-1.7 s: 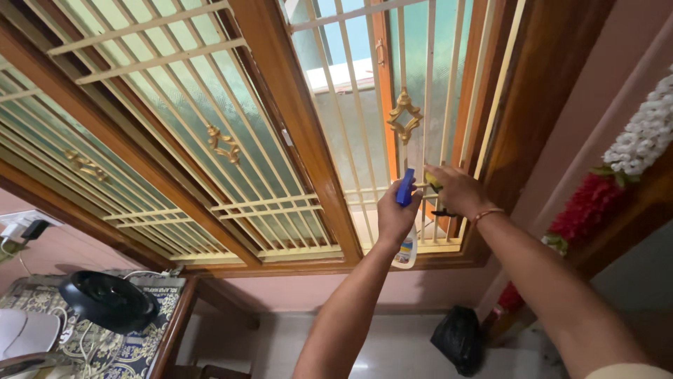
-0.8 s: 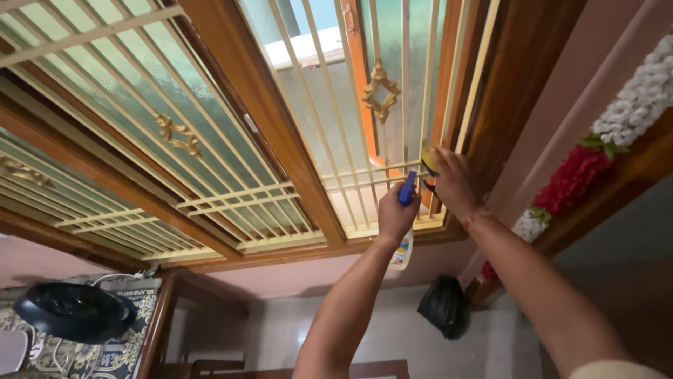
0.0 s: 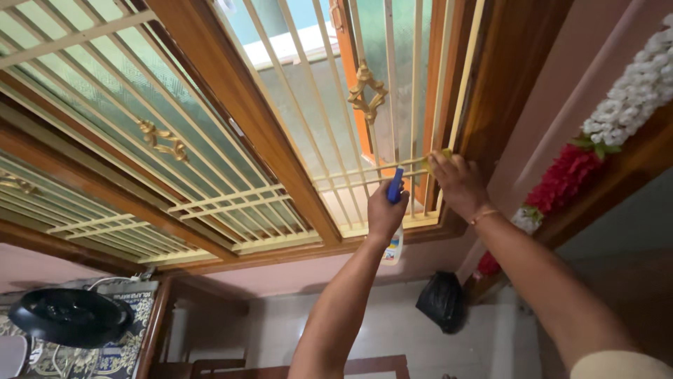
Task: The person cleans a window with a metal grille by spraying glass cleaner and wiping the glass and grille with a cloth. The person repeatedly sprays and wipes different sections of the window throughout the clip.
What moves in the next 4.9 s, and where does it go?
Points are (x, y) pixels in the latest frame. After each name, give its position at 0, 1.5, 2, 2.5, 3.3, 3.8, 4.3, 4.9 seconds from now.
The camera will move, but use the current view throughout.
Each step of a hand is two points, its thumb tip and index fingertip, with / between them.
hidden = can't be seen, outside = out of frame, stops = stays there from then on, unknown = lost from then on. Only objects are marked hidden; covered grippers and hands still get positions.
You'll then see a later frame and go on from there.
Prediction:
clear spray bottle with blue trigger: (393, 223) (393, 236) (374, 236) (353, 248) (339, 253) (330, 250) (320, 254) (319, 250)
yellow cloth with black trim: (440, 160) (445, 162) (433, 162) (369, 177) (352, 182) (369, 177) (332, 184) (348, 184)
left hand: (407, 191)/(400, 182) (411, 205)/(405, 197) (392, 207)/(385, 197) (365, 215)/(358, 207) (351, 220)/(345, 212) (338, 217)/(332, 211) (323, 221)/(315, 214) (326, 217)/(320, 208)
right hand: (444, 176)/(430, 157) (442, 179)/(435, 158) (437, 175)/(429, 155) (369, 187)/(361, 172) (352, 194)/(340, 175) (368, 188)/(360, 173) (332, 195)/(322, 182) (349, 192)/(337, 179)

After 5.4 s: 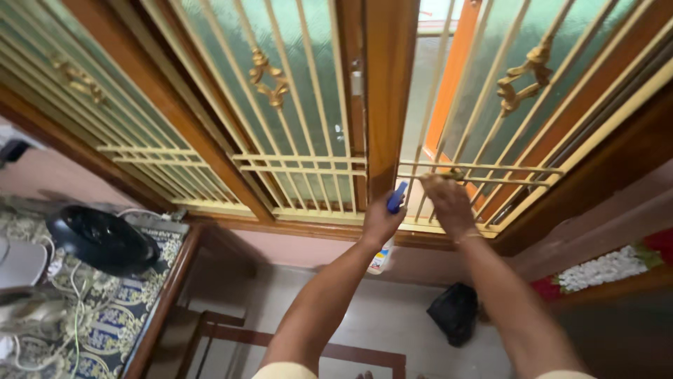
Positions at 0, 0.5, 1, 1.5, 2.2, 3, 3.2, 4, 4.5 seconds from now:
clear spray bottle with blue trigger: (386, 237) (385, 230) (390, 230) (424, 230) (430, 227) (410, 227) (403, 227) (391, 217) (387, 211)
yellow cloth with black trim: (442, 179) (420, 174) (482, 176) (499, 184) (519, 186) (446, 183) (464, 182) (478, 186) (428, 161)
left hand: (406, 207)/(401, 196) (403, 200)/(398, 189) (408, 202)/(404, 191) (444, 203)/(441, 193) (448, 197)/(442, 188) (424, 201)/(417, 192) (417, 200)/(411, 191) (405, 191)/(399, 178) (402, 184)/(395, 174)
right hand: (439, 194)/(422, 176) (408, 188)/(403, 177) (483, 186)/(472, 171) (491, 188)/(491, 176) (513, 188)/(523, 172) (432, 197)/(433, 182) (455, 193)/(452, 179) (484, 185)/(487, 179) (423, 171)/(425, 157)

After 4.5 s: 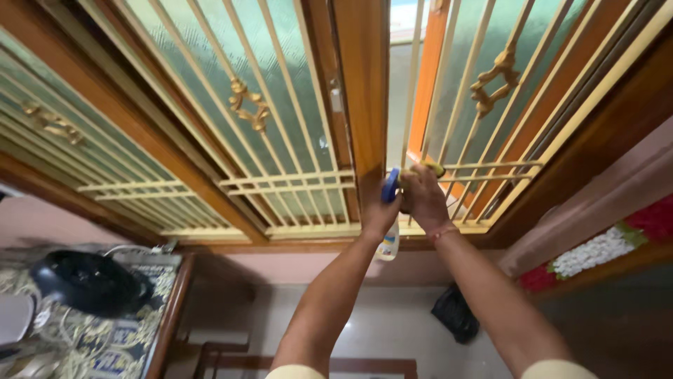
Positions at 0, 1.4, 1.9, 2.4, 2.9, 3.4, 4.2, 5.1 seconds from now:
clear spray bottle with blue trigger: (388, 221) (431, 225) (453, 227) (472, 234) (457, 224) (508, 199) (482, 165) (488, 99)
yellow cloth with black trim: (427, 171) (485, 178) (536, 177) (517, 181) (616, 154) outside outside outside
left hand: (402, 194)/(395, 184) (445, 191)/(440, 179) (467, 195)/(460, 183) (487, 201)/(478, 189) (476, 192)/(469, 177) (535, 161)/(528, 147) (513, 124)/(502, 105) (538, 22)/(523, 2)
right hand: (423, 180)/(424, 166) (489, 181)/(489, 173) (530, 183)/(529, 170) (520, 186)/(515, 176) (624, 145)/(625, 136) outside outside outside

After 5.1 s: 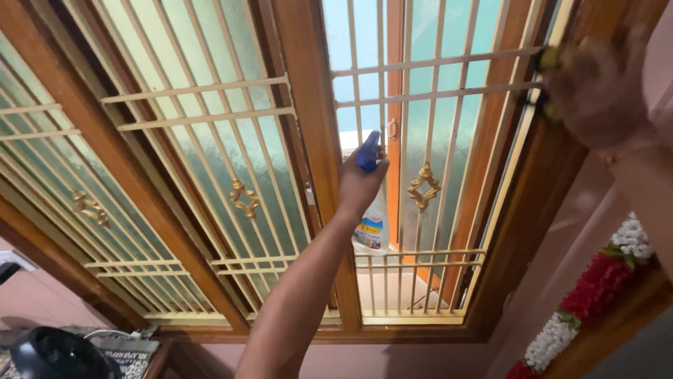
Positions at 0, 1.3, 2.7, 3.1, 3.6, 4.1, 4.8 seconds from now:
clear spray bottle with blue trigger: (370, 202) (351, 164) (345, 162) (349, 139) (377, 85) (367, 96) (360, 96)
yellow cloth with black trim: (550, 80) (509, 58) (385, 53) (497, 40) outside (459, 7) outside
left hand: (387, 162)/(381, 152) (369, 116)/(366, 109) (359, 115)/(355, 103) (363, 84)/(356, 68) (399, 20)/outside (383, 27)/outside (371, 31)/(362, 4)
right hand: (556, 93)/(557, 76) (495, 62)/(503, 66) (389, 63)/(382, 44) (483, 36)/(492, 16) outside outside outside

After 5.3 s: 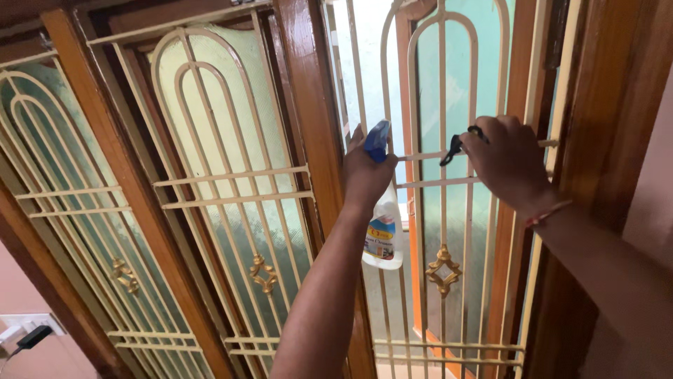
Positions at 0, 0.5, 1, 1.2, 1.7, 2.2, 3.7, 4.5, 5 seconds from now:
clear spray bottle with blue trigger: (381, 206) (379, 202) (380, 195) (391, 182) (389, 119) (371, 105) (356, 123) (356, 119) (354, 117)
yellow cloth with black trim: (469, 143) (462, 23) (466, 130) (463, 88) (429, 17) outside outside outside outside
left hand: (391, 155)/(386, 136) (390, 151)/(385, 136) (387, 145)/(383, 131) (401, 125)/(391, 98) (402, 42)/(400, 43) (380, 20)/(382, 18) (363, 54)/(360, 25) (361, 49)/(354, 18) (360, 48)/(357, 16)
right hand: (465, 149)/(467, 137) (458, 28)/outside (475, 126)/(466, 105) (467, 77)/(464, 59) (445, 5)/outside outside outside outside outside

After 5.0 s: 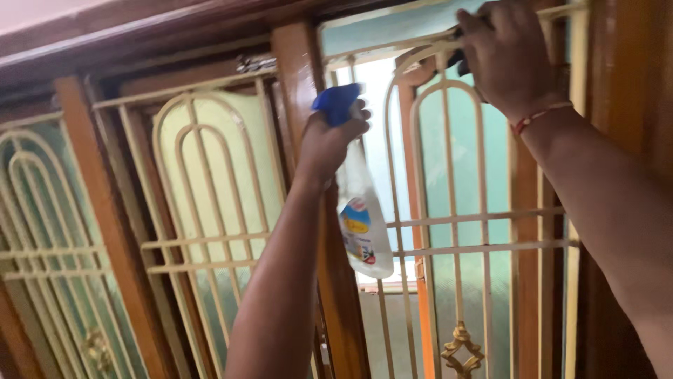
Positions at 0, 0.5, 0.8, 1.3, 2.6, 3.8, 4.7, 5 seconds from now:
clear spray bottle with blue trigger: (356, 193) (356, 194) (359, 198) (352, 197) (317, 198) (326, 210) (327, 214) (329, 215)
yellow cloth with black trim: (471, 44) (479, 72) (444, 56) (504, 59) (326, 62) (365, 207) (424, 210) (417, 192)
left hand: (363, 122)/(360, 92) (361, 128)/(358, 96) (362, 131)/(359, 97) (356, 133)/(354, 102) (322, 127)/(316, 109) (329, 149)/(330, 131) (333, 155)/(334, 138) (335, 155)/(335, 138)
right hand: (463, 35)/(456, 22) (468, 45)/(464, 40) (412, 54)/(412, 49) (508, 46)/(510, 38) (334, 65)/(324, 43) (353, 196)/(349, 183) (375, 216)/(365, 190) (409, 196)/(409, 167)

